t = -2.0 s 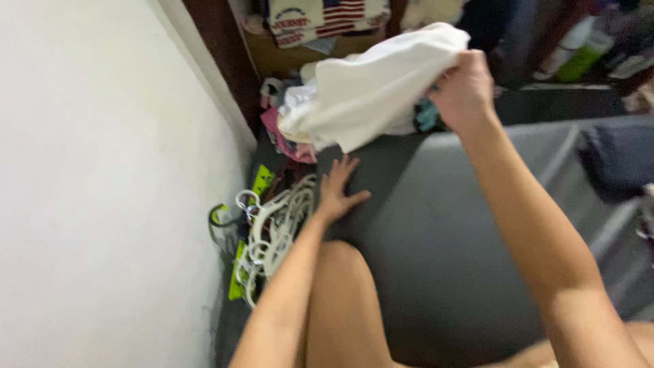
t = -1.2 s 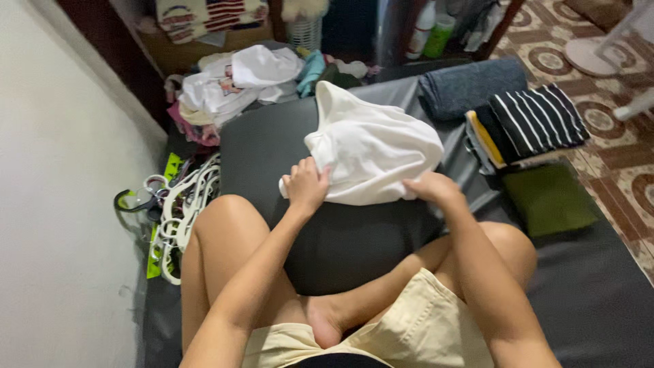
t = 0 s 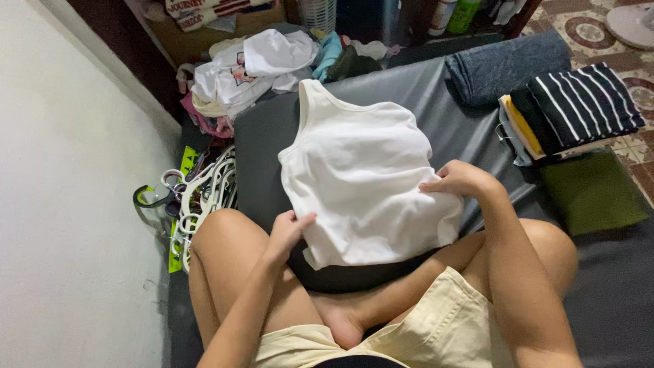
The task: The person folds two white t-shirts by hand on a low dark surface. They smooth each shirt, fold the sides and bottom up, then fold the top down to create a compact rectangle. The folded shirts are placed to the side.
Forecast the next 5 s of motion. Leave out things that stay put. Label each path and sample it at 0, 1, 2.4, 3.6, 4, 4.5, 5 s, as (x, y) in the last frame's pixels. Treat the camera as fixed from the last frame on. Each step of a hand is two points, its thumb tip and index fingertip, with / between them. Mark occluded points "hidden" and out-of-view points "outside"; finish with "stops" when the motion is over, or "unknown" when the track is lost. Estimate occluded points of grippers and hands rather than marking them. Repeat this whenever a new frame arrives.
white tank top: (366, 179) (356, 191) (359, 184) (356, 173) (356, 180) (351, 178) (351, 178)
left hand: (312, 214)/(312, 217) (397, 158)/(388, 125) (323, 82)/(307, 91) (289, 119)/(277, 116) (290, 137)/(283, 142) (273, 143)/(270, 132) (379, 173)/(383, 144)
right hand: (422, 187)/(437, 184) (406, 126)/(407, 127) (409, 85)/(406, 84) (411, 108)/(417, 103) (412, 128)/(415, 135) (420, 117)/(414, 121) (410, 128)/(424, 128)

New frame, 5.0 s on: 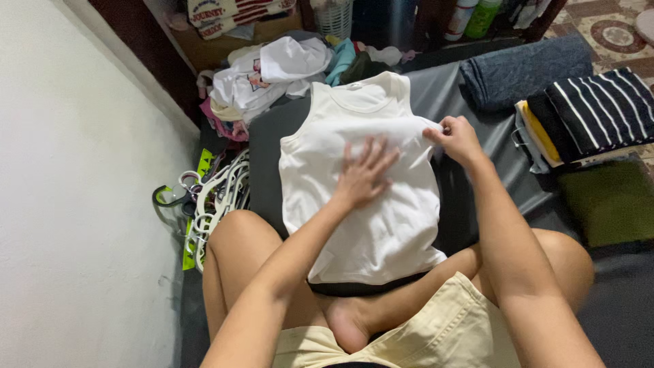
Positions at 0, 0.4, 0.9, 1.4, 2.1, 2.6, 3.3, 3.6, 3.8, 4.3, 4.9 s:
white tank top: (361, 184) (363, 175) (365, 180) (366, 185) (366, 183) (362, 185) (376, 123) (379, 34) (399, 26) (386, 143) (382, 145)
left hand: (389, 180)/(393, 150) (369, 237)/(384, 198) (303, 250)/(306, 247) (273, 250)/(282, 244) (306, 158)/(292, 161) (295, 159)/(298, 164) (283, 73)/(287, 73) (283, 0)/(291, 2) (288, 53)/(296, 56) (308, 175)/(307, 180) (311, 135)/(310, 132)
right hand: (422, 135)/(437, 135) (430, 142)/(454, 131) (430, 247)/(446, 235) (448, 241)/(456, 234) (424, 148)/(430, 161) (437, 142)/(438, 162) (480, 33)/(474, 59) outside (507, 18)/(486, 11) (453, 173)/(463, 185) (452, 126)/(461, 124)

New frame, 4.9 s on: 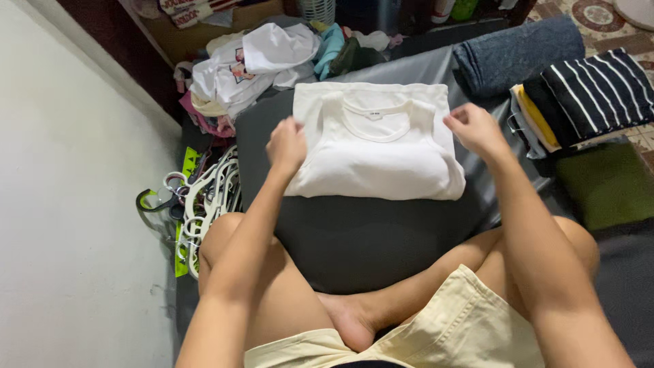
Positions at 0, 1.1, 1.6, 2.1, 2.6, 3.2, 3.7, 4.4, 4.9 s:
white tank top: (373, 141) (373, 141) (373, 141) (373, 141) (374, 142) (373, 140) (380, 148) (371, 147) (393, 160)
left hand: (299, 133)/(298, 129) (376, 155)/(371, 128) (357, 161)/(351, 131) (305, 154)/(287, 133) (288, 177)/(284, 180) (278, 172)/(284, 174) (311, 182)/(300, 159) (434, 195)/(443, 162) (430, 234)/(459, 204)
right hand: (444, 119)/(453, 117) (374, 151)/(386, 126) (391, 154)/(399, 126) (415, 154)/(423, 132) (457, 178)/(469, 191) (461, 179)/(465, 176) (464, 167)/(469, 181) (443, 157)/(443, 169) (463, 135)/(462, 137)

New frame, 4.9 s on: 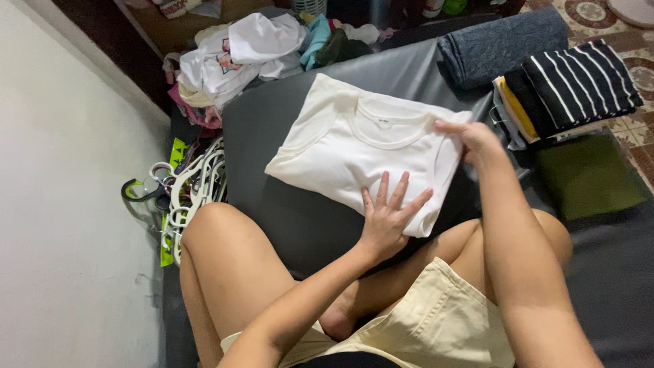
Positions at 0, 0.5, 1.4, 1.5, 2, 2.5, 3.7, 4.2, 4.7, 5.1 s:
white tank top: (368, 151) (366, 153) (351, 158) (353, 161) (351, 152) (352, 150) (358, 154) (360, 151) stops
left hand: (406, 223)/(431, 192) (373, 195)/(378, 185) (305, 175)/(326, 191) (303, 174)/(325, 190) (302, 170)/(319, 184) (310, 161)/(297, 148) (354, 139)/(350, 119) (363, 159)/(357, 126) (350, 154)/(348, 122) (344, 150)/(348, 124)
right hand: (437, 126)/(438, 127) (428, 101)/(430, 92) (340, 117)/(331, 105) (339, 111)/(342, 95) (354, 80)/(367, 76) (370, 78)/(373, 72) (342, 95)/(350, 85) (345, 94)/(349, 79) (391, 132)/(400, 104) (357, 164)/(355, 136)

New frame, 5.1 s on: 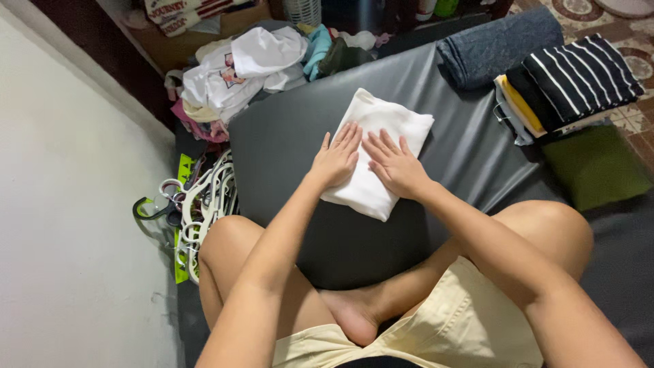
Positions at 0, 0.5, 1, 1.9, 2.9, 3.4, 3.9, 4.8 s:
white tank top: (375, 153) (370, 152) (379, 129) (386, 121) (387, 129) (398, 131) (387, 117) outside
left hand: (355, 154)/(358, 128) (314, 164)/(348, 146) (337, 119)/(333, 130) (358, 88)/(350, 107) (391, 107)/(395, 90) (383, 106)/(385, 75) (389, 145)/(405, 111) (639, 139)/(625, 153)
right hand: (370, 167)/(366, 139) (394, 209)/(370, 165) (420, 128)/(409, 138) (419, 115)/(418, 105) (389, 116)/(395, 96) (411, 117)/(438, 138) (419, 115)/(408, 122) outside

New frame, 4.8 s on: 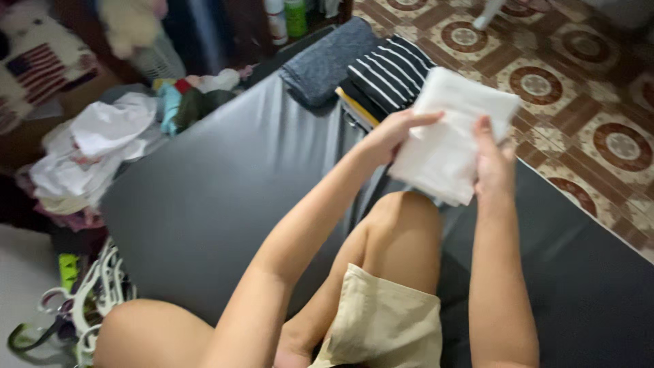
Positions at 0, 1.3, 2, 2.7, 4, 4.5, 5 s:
white tank top: (452, 136) (491, 175) (486, 185) stops
white t-shirt with printed graphic: (92, 151) (92, 151) (92, 151) (91, 152) (190, 209) (220, 194) (225, 187)
left hand: (440, 118)/(442, 129) (448, 173)/(450, 172) (176, 209)/(143, 186) (189, 219)/(149, 193) (183, 265)/(180, 256) (218, 248)/(214, 244) (240, 211)/(245, 211)
right hand: (483, 118)/(488, 115) (472, 153)/(495, 136) (182, 140)/(188, 126) (127, 150)/(125, 142) (280, 181)/(293, 170) (302, 147)/(305, 142) (247, 218)/(249, 209)

